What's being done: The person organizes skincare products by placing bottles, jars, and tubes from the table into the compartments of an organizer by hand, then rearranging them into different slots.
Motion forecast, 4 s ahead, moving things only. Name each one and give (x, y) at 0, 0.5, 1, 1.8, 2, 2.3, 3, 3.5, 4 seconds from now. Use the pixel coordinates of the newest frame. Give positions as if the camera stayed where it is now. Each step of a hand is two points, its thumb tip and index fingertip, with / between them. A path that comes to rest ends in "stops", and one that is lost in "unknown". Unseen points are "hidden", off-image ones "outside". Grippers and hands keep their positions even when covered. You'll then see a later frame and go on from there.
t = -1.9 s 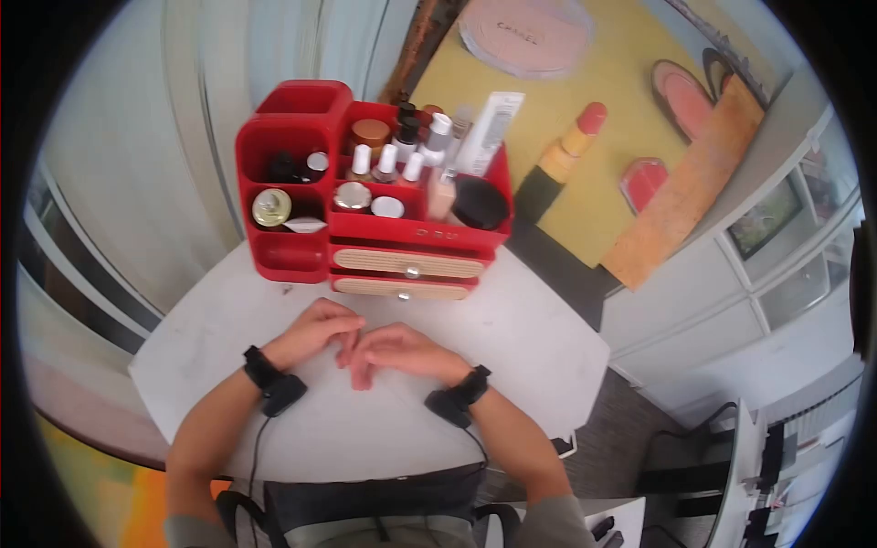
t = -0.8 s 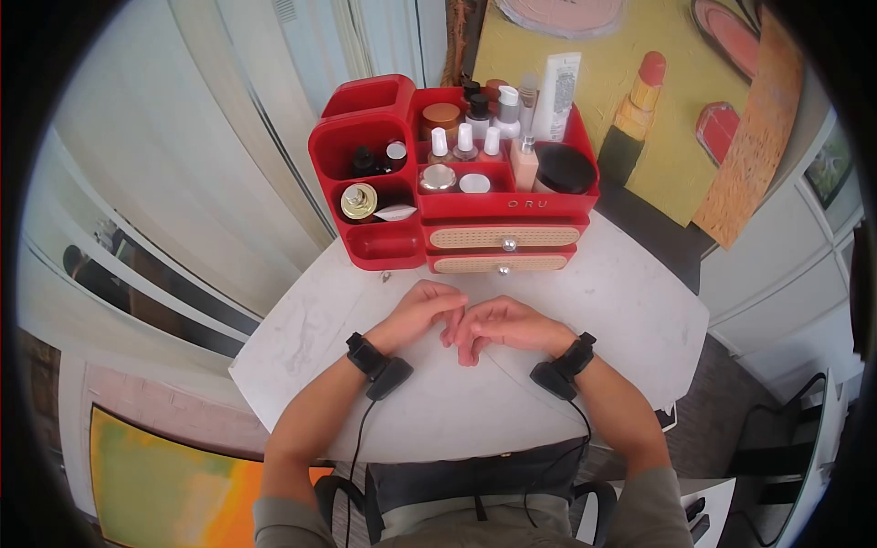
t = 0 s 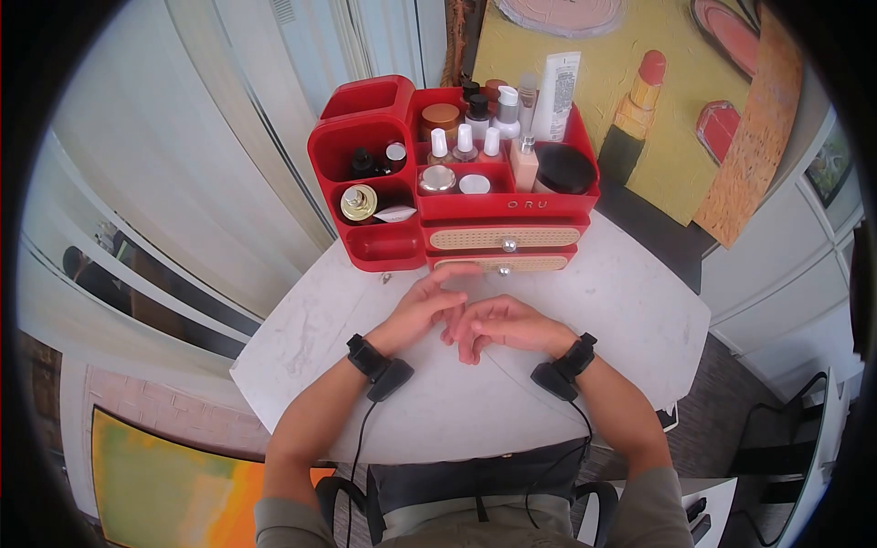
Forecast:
left hand: (461, 297)/(477, 281) (462, 296)/(472, 253) (463, 299)/(471, 250) unknown

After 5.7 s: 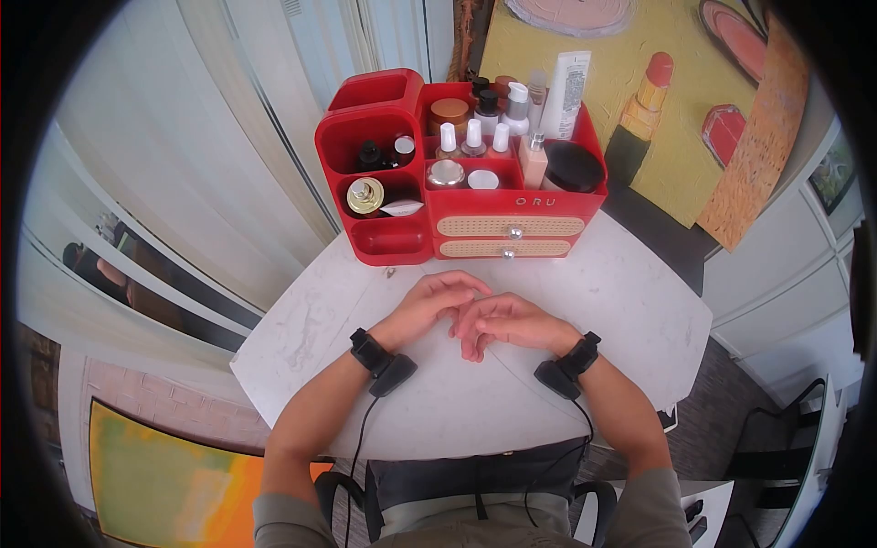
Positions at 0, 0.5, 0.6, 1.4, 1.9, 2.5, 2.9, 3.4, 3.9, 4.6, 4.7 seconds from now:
left hand: (468, 288)/(484, 289) (469, 288)/(485, 291) (469, 288)/(485, 290) (469, 288)/(485, 290) (468, 289)/(485, 290) (445, 253)/(479, 279) (414, 249)/(424, 237) stops

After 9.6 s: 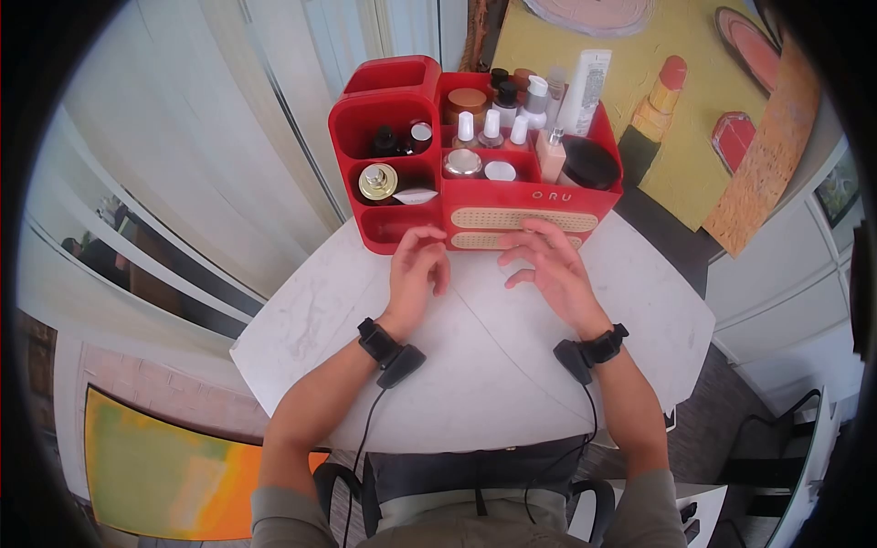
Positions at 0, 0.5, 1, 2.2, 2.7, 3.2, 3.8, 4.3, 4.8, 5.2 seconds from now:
right hand: (538, 255)/(520, 220) (542, 251)/(524, 227) (545, 250)/(534, 259) (531, 254)/(519, 261) (533, 255)/(517, 256) (528, 259)/(509, 249) (525, 264)/(503, 247) (526, 263)/(504, 245) (525, 263)/(503, 243) (522, 268)/(500, 259)

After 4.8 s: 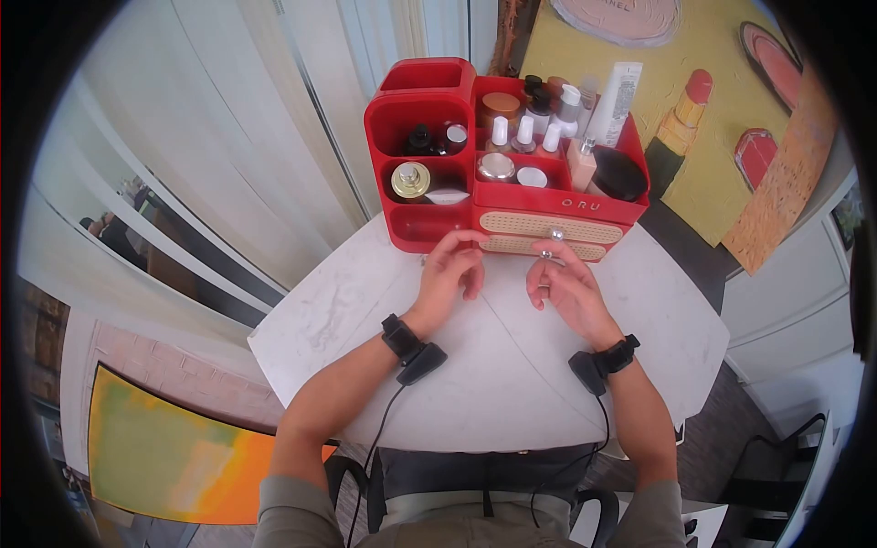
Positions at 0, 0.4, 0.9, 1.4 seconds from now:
right hand: (553, 268)/(533, 247) (550, 273)/(529, 263) (551, 273)/(533, 274) outside/(667, 532)

